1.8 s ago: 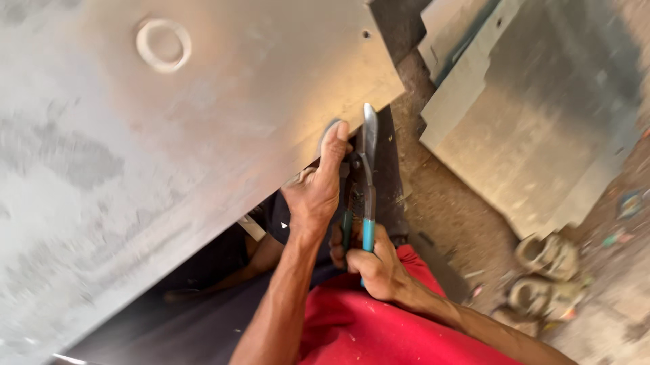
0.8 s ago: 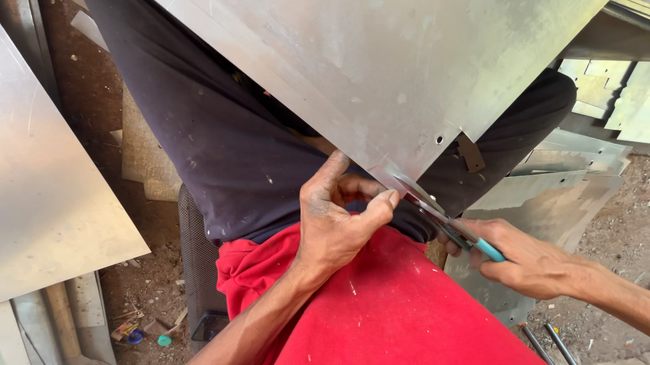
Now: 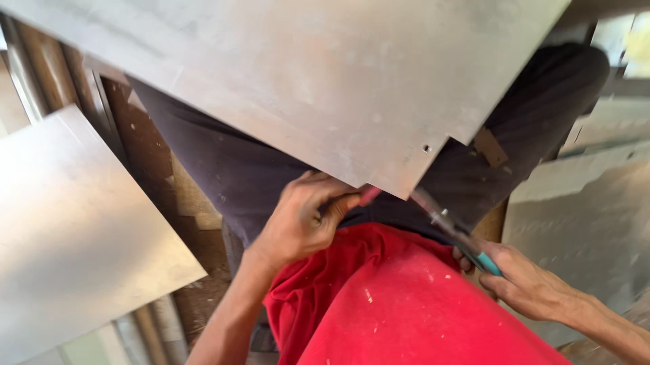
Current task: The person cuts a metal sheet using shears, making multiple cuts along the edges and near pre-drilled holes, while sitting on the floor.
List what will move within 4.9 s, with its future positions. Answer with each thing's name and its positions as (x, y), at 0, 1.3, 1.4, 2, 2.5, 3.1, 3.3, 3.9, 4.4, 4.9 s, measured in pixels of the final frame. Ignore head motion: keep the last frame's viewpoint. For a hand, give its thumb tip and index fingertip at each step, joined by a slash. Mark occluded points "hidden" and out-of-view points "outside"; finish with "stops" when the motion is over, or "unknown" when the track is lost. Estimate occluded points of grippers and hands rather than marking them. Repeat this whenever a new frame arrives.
teal-handled tin snips: (453, 231) (457, 228) (462, 209) (465, 194) (471, 186) (453, 229) (446, 205) (438, 206) (404, 204) (412, 201)
large metal sheet with notched corners: (325, 66) (369, 52) (369, 52) (357, 39) (400, 36) (356, 35) (328, 41) (274, 79) (235, 118) (243, 120)
left hand: (342, 194)/(347, 192) (390, 124)/(393, 128) (397, 127)/(401, 127) (412, 118)/(414, 111) (508, 129)/(505, 119) (543, 134)/(529, 126) (496, 141)/(484, 112) (321, 127)/(328, 138) (305, 178)/(314, 169) (292, 183)/(292, 172)
right hand: (487, 279)/(470, 252) (468, 293)/(445, 258) (471, 282)/(450, 250) (485, 256)/(478, 246) (428, 248)/(424, 231) (438, 270)/(435, 260) (435, 257)/(431, 250) (458, 258)/(440, 246) (451, 262)/(424, 233) (452, 238)/(458, 232)

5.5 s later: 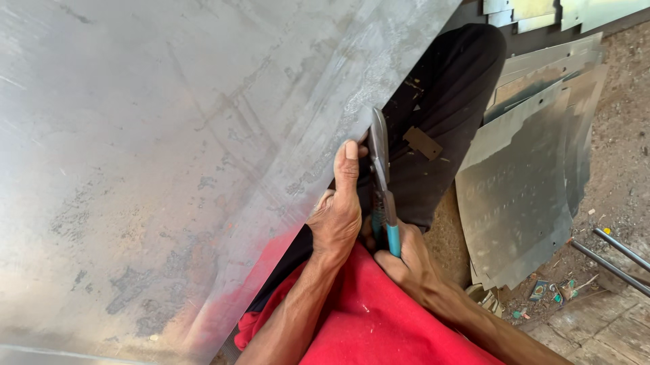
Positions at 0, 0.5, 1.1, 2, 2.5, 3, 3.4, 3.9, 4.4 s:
teal-handled tin snips: (383, 185) (386, 192) (375, 227) stops
large metal sheet with notched corners: (173, 142) (117, 150) (158, 160) (151, 123) (171, 90) (147, 93) (143, 85) (148, 86) (199, 58)
small dark metal marking gauge: (422, 143) (422, 143) hidden hidden (399, 42) (436, 93) (381, 36) (386, 26) hidden
left hand: (350, 164)/(352, 147) (334, 132)/(330, 132) (87, 321)/(134, 246) (274, 222)/(267, 220) (331, 152)/(343, 159) (326, 154)/(328, 150) (321, 148)/(333, 160) (320, 148)/(330, 164) (280, 152)/(289, 151)
right hand: (383, 254)/(374, 242) (416, 230)/(417, 220) (379, 143)/(371, 131) (373, 131)/(390, 119) (410, 50)/(411, 37) (431, 118)/(402, 110) (389, 28)/(380, 26) (404, 28)/(387, 28) (424, 264)/(430, 214)

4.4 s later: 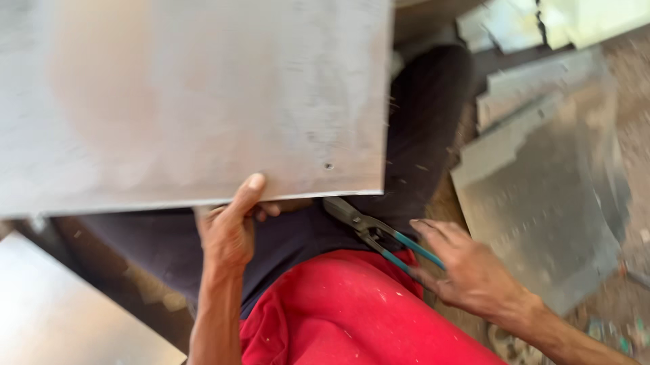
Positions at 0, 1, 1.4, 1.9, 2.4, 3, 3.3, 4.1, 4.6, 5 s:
teal-handled tin snips: (378, 232) (417, 201) (411, 187) (410, 222) (337, 223) (322, 223) (307, 229) (290, 218) (372, 169) (299, 182)
large metal sheet with notched corners: (193, 96) (260, 94) (260, 89) (215, 117) (168, 164) (158, 168) (157, 163) (131, 153) (170, 128) (100, 179)
left hand: (268, 171)/(278, 171) (382, 136)/(382, 134) (383, 135)/(384, 131) (353, 151)/(345, 154) (228, 257)/(232, 251) (222, 263)/(228, 258) (233, 260)/(239, 261) (211, 272)/(198, 266) (254, 208)/(268, 209) (170, 277)/(155, 253)
right hand: (414, 270)/(416, 221) (428, 257)/(403, 235) (421, 241)/(409, 234) (423, 276)/(416, 269) (365, 275)/(353, 239) (350, 256)/(356, 243) (330, 260)/(337, 249) (334, 241)/(329, 233) (402, 190)/(391, 189) (348, 202)/(318, 197)

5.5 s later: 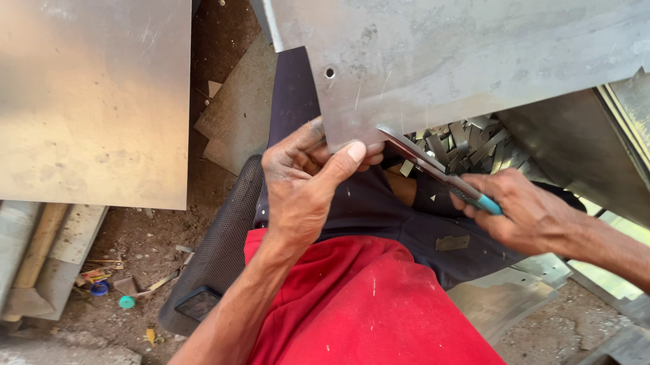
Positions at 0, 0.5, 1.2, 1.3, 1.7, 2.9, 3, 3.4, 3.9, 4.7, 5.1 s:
teal-handled tin snips: (439, 172) (508, 236) (528, 267) (525, 262) (523, 249) (477, 208) (480, 203) (484, 199) (448, 199) (478, 196) (439, 205)
large metal sheet with notched corners: (447, 51) (445, 59) (533, 119) (529, 116) (483, 109) (425, 81) (424, 82) (427, 80) (403, 73) (421, 83) (398, 74)
left hand: (359, 145)/(362, 117) (443, 174)/(437, 153) (555, 224)/(547, 221) (553, 220)/(545, 216) (521, 220)/(513, 212) (408, 157)/(412, 143) (410, 159)/(414, 145) (417, 163)/(418, 148) (418, 155)/(412, 145) (418, 151)/(413, 147) (428, 154)/(419, 153)
right hand: (482, 218)/(477, 213) (474, 291)/(447, 271) (465, 304)/(461, 261) (463, 300)/(459, 260) (457, 286)/(449, 267) (488, 269)/(453, 234) (489, 257)/(462, 231) (491, 246)/(486, 237) (417, 260)/(411, 244) (474, 248)/(465, 233) (405, 265)/(400, 245)

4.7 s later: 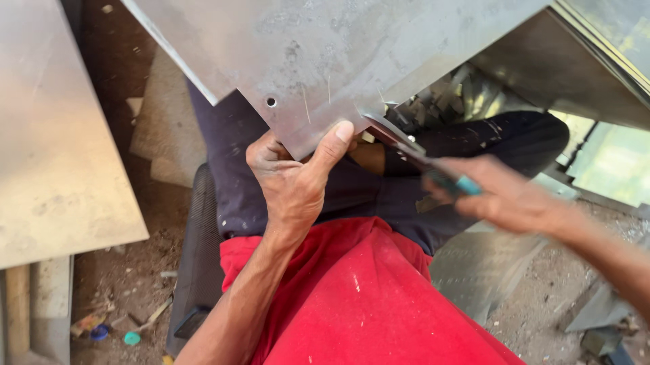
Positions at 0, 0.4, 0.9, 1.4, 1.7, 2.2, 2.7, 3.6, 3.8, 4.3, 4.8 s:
teal-handled tin snips: (421, 160) (385, 180) (388, 196) (390, 206) (416, 251) (431, 266) stops
large metal sheet with notched corners: (325, 51) (299, 49) (353, 49) (288, 33) outside outside outside outside outside outside outside
left hand: (346, 129)/(342, 124) (359, 128)/(351, 129) (336, 147)/(331, 126) (371, 132)/(348, 124) (395, 121)/(388, 121) (395, 128)/(377, 113) (311, 185)/(324, 126) (252, 54)/(250, 55) (255, 131)/(250, 123) outside outside
right hand: (445, 203)/(435, 188) (381, 240)/(373, 220) (406, 241)/(389, 214) (397, 239)/(394, 223) (423, 281)/(424, 268) (423, 232)/(428, 221) (372, 139)/(358, 140) (480, 170)/(475, 172) (471, 234)/(458, 243) outside outside

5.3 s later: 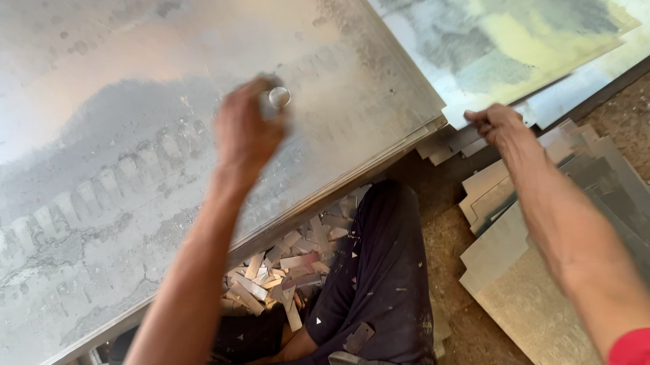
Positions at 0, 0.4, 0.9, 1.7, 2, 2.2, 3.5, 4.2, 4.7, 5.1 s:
large metal sheet with notched corners: (498, 46) (461, 90) stops
large metal sheet with embossed ring: (168, 127) (211, 153) (207, 206) (232, 214) (244, 216) (250, 217) (244, 227) (250, 224) (251, 224) (251, 243)
small dark metal marking gauge: (359, 338) (359, 338) (359, 338) (363, 292) (408, 235) (401, 211) (385, 211) (376, 208) (378, 245) (362, 250)
left hand: (280, 102)/(279, 90) (206, 189)/(173, 159) (293, 231)/(319, 184) (314, 241)/(359, 201) (318, 243)/(353, 205) (322, 243)/(352, 204) (318, 253)/(353, 207) (329, 249)/(356, 203) (329, 252)/(355, 206) (330, 223)/(336, 220)
right hand: (468, 108)/(472, 111) (468, 103)/(466, 95) (422, 160)/(431, 169) (362, 317)/(349, 306) (403, 246)/(405, 236) (405, 220)/(410, 208) (398, 220)/(401, 209) (397, 217)/(402, 206) (400, 255)/(401, 241) (459, 332)/(451, 315)

